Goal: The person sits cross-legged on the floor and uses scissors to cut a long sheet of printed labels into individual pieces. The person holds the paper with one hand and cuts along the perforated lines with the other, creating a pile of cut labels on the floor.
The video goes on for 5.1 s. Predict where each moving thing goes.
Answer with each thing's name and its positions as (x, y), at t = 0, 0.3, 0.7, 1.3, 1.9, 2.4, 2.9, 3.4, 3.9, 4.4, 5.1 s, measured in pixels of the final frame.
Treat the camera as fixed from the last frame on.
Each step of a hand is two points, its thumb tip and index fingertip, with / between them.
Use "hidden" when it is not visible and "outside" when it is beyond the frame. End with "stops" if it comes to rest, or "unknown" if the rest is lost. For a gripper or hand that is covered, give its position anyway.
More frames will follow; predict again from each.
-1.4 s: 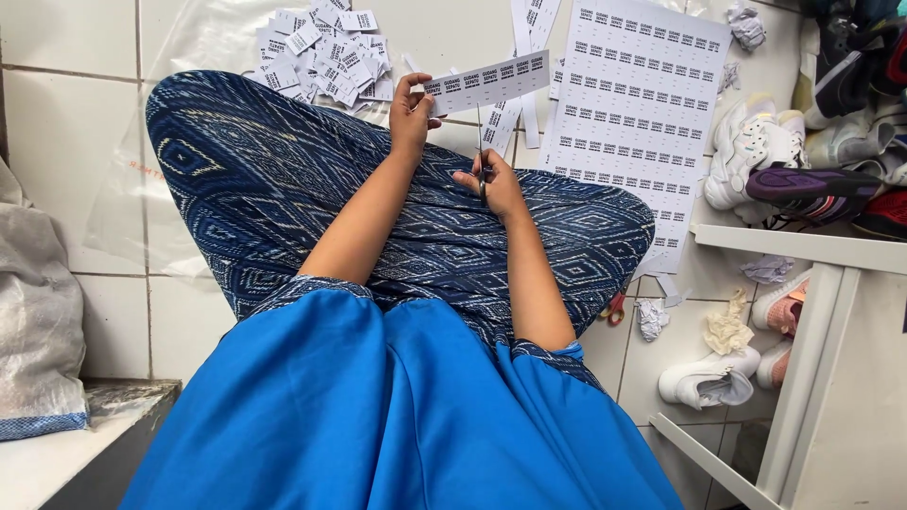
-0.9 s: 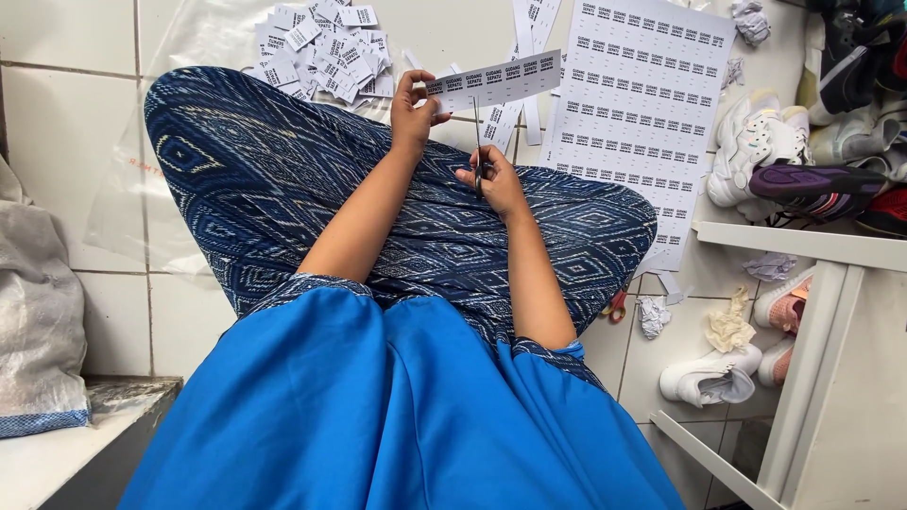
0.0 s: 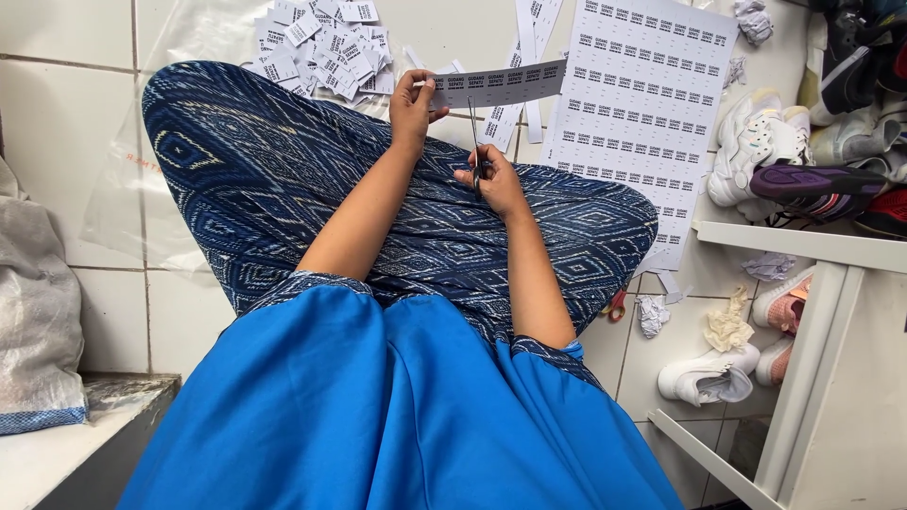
strip of printed labels: (499, 86) (500, 95) (497, 98) (501, 87) (506, 80) (505, 97) (505, 100) (513, 100) stops
left hand: (433, 81)/(433, 80) (434, 81)/(434, 81) (438, 87)/(436, 83) (441, 91)/(436, 85) (444, 86)/(443, 91) (463, 102)/(452, 106) (471, 113)/(455, 108) stops
right hand: (454, 172)/(470, 162) (454, 173)/(469, 162) (454, 173)/(470, 163) (451, 176)/(468, 168) (455, 167)/(469, 168) (464, 157)/(471, 157) stops

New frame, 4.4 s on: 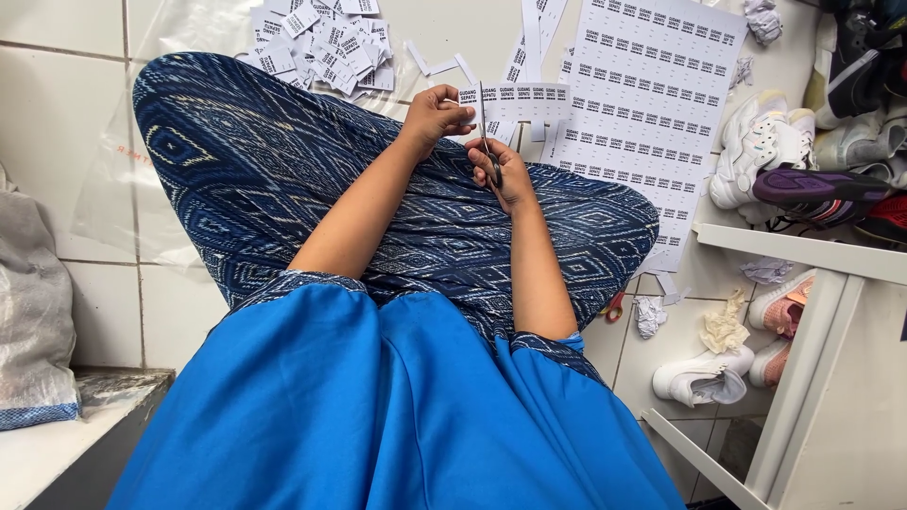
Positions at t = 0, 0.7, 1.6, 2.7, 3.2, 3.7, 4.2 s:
left hand: (474, 112)/(458, 103) (475, 111)/(459, 102) (474, 110)/(458, 102) (475, 107)/(452, 116) (478, 112)/(460, 119) (477, 113)/(459, 120) (476, 120)/(468, 123)

